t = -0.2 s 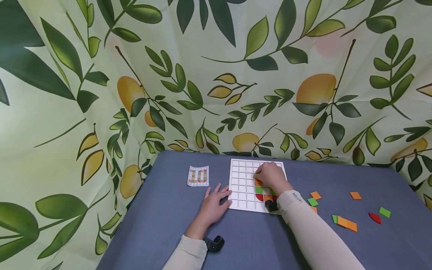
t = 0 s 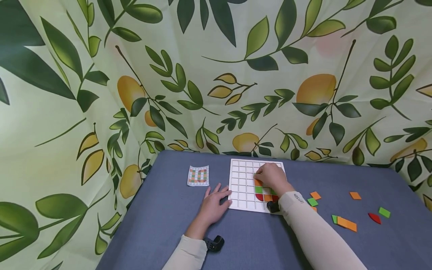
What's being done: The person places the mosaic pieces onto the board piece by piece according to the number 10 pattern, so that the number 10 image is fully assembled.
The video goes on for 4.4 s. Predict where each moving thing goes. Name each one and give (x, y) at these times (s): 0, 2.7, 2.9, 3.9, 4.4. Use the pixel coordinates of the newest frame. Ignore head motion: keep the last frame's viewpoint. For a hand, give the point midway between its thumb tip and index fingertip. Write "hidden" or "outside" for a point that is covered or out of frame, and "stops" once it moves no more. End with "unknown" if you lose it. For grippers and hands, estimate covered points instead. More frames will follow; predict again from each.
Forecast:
red quarter-circle tile: (375, 218) hidden (317, 183) (256, 171) (257, 170)
right hand: (258, 177) (334, 196) (318, 188) (259, 171) (266, 171)

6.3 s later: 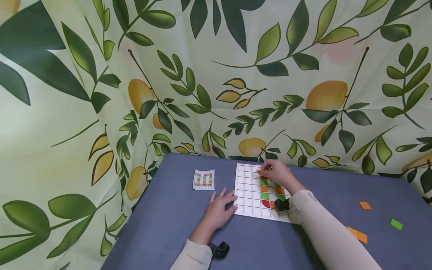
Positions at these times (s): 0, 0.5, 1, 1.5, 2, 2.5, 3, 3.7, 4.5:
orange square tile: (261, 172) (241, 173) stops
green square tile: (321, 212) (321, 212) (321, 212) (321, 212) (321, 212) (324, 213) (303, 194) (251, 173) (248, 175)
right hand: (265, 173) (245, 173) (246, 175) (287, 175) (322, 203) (328, 218) (306, 198) (254, 174) (256, 178)

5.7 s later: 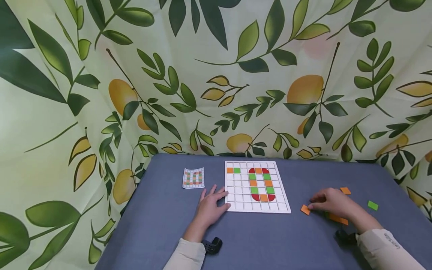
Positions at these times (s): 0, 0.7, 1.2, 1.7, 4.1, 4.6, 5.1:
orange square tile: (305, 210) (304, 208) (276, 188) (242, 175) (237, 177) stops
green square tile: (373, 205) (373, 205) (373, 205) (373, 205) hidden (306, 182) (247, 179)
right hand: (314, 206) (307, 213) (278, 191) (245, 176) unknown

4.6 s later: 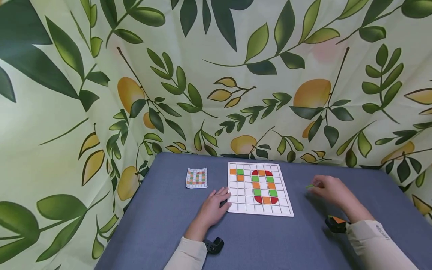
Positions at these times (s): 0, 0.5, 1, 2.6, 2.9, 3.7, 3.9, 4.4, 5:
green square tile: (310, 186) (250, 180) (241, 184) stops
orange square tile: (338, 220) (338, 220) (338, 220) (338, 221) (336, 217) (338, 208) (340, 211) (306, 196) (242, 191)
right hand: (315, 192) (254, 183) (244, 185) (341, 219) (338, 221) (343, 211) (342, 214) (310, 198) (245, 191)

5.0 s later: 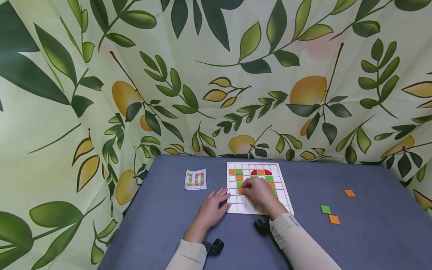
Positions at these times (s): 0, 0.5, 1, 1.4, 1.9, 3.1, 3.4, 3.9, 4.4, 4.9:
green square tile: (325, 209) (325, 209) (325, 209) (326, 208) (326, 208) (242, 198) stops
right hand: (243, 191) (243, 195) (261, 192) (307, 194) (329, 211) (245, 201) (243, 201) (253, 202) (312, 202) (335, 220)

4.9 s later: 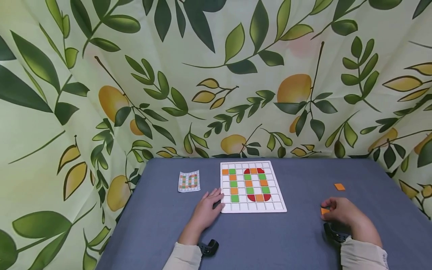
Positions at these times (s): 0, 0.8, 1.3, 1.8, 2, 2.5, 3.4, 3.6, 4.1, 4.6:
orange square tile: (325, 211) (317, 202) (314, 200) (311, 199) (311, 200) (262, 194) (227, 199) stops
right hand: (326, 214) (321, 206) (320, 202) (315, 201) (315, 203) (264, 197) (230, 200) (249, 190) (337, 184) (338, 189)

